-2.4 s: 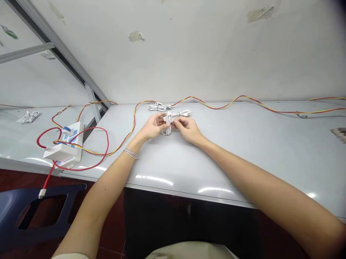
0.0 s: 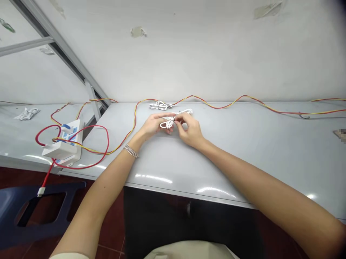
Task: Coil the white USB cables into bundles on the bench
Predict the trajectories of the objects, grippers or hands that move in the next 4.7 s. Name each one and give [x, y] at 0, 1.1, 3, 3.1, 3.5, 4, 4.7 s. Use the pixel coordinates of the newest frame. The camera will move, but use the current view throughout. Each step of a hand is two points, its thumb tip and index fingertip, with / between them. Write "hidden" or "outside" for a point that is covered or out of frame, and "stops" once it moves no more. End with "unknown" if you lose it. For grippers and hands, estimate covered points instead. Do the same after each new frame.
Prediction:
coiled white USB cable: [168, 123] [171, 123] [170, 119] [169, 118] [163, 116] [162, 115] [164, 113]
coiled white USB cable: [183, 112] [183, 112] [183, 112] [183, 112] [182, 111] [181, 111] [174, 119]
right hand: [177, 122]/[174, 122] [176, 123]/[175, 123] [175, 122]/[174, 120] [175, 122]/[174, 119] [185, 120]/[184, 109] [186, 118]/[186, 114] [177, 124]/[178, 112]

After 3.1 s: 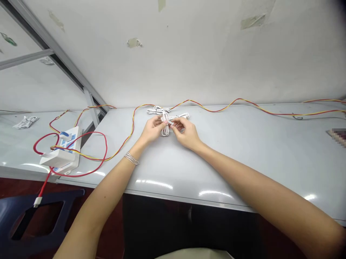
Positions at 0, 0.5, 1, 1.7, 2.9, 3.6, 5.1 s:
coiled white USB cable: [165, 124] [161, 121] [160, 121] stops
coiled white USB cable: [180, 116] [178, 116] [177, 116] [170, 124] [172, 130] [169, 123] [171, 126]
black twist tie: hidden [177, 116] [177, 116] hidden [170, 129] [168, 123] hidden
left hand: [171, 121]/[168, 118] [160, 121]/[156, 116] [156, 119]/[149, 117] [171, 128]/[166, 124] [171, 129]/[169, 128] [168, 122]/[165, 122] [171, 126]/[168, 124]
right hand: [172, 127]/[171, 123] [182, 125]/[181, 114] [183, 122]/[182, 119] [174, 129]/[174, 117] [173, 123]/[172, 120] [168, 129]/[173, 111] [171, 129]/[166, 123]

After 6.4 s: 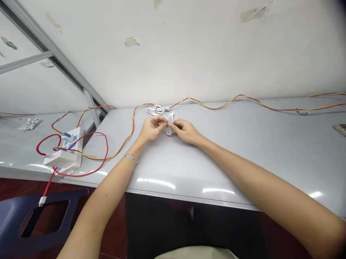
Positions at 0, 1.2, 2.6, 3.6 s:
right hand: [169, 124]/[173, 132] [174, 114]/[178, 129] [168, 129]/[168, 123] [175, 119]/[180, 116]

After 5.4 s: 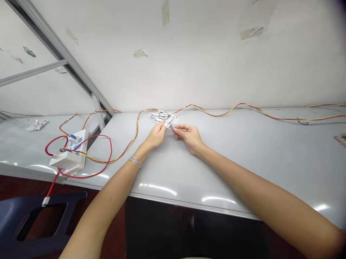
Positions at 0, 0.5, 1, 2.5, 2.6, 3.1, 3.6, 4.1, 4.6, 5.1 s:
coiled white USB cable: hidden [173, 123] [173, 125] [172, 134] [172, 134] [171, 141] [171, 140] [170, 139] [171, 137] [170, 135]
right hand: [172, 130]/[175, 129] [171, 131]/[175, 130] [172, 132]/[175, 129] [173, 134]/[173, 128] [173, 134]/[173, 129] [170, 137]/[170, 132] [172, 136]/[169, 135] [173, 135]/[170, 135] [171, 131]/[171, 130] [170, 135]/[172, 132]

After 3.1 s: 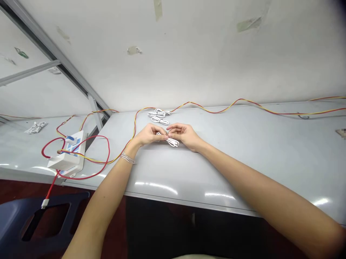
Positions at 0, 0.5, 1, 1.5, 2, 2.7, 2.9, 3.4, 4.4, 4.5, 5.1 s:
coiled white USB cable: [169, 139] [168, 138] [166, 137] [167, 135] [167, 133] [167, 136] [166, 132] [166, 127] [166, 130] [165, 132] [172, 127]
black twist tie: hidden hidden hidden hidden hidden [167, 136] hidden hidden hidden hidden [172, 126]
left hand: [169, 138]/[166, 139] [169, 138]/[166, 137] [170, 137]/[169, 134] [171, 134]/[170, 134] [169, 132]/[167, 133] [167, 136]/[165, 135] [166, 130]/[165, 132] [169, 129]/[165, 130] [169, 126]/[165, 128] [170, 127]/[165, 129] [173, 127]/[168, 128]
right hand: [167, 135]/[167, 130] [169, 134]/[166, 133] [170, 133]/[167, 133] [168, 129]/[168, 128] [168, 133]/[169, 130] [169, 134]/[166, 131] [169, 133]/[166, 128] [168, 132]/[169, 124] [172, 132]/[166, 125] [170, 131]/[167, 125] [169, 123]/[174, 135]

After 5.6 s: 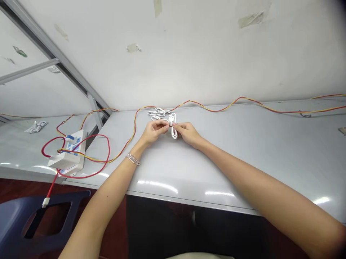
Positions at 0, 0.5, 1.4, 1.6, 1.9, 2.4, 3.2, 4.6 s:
coiled white USB cable: [159, 118] [159, 118] [160, 125] [161, 125] [164, 122] [168, 126] stops
coiled white USB cable: [172, 125] [176, 123] [175, 116] stops
black twist tie: [171, 125] [174, 123] [174, 116] stops
left hand: [171, 127]/[169, 127] [168, 123]/[166, 123] [158, 128]/[160, 123] [159, 128]/[162, 124] [165, 125]/[166, 121] [171, 128]/[168, 121] [170, 127]/[168, 123] [168, 127]/[166, 129]
right hand: [171, 122]/[176, 135] [173, 121]/[178, 132] [175, 126]/[175, 130] [175, 129]/[174, 129] [171, 129]/[173, 127] [171, 129]/[170, 126] [171, 128]/[170, 129] [170, 129]/[170, 130]

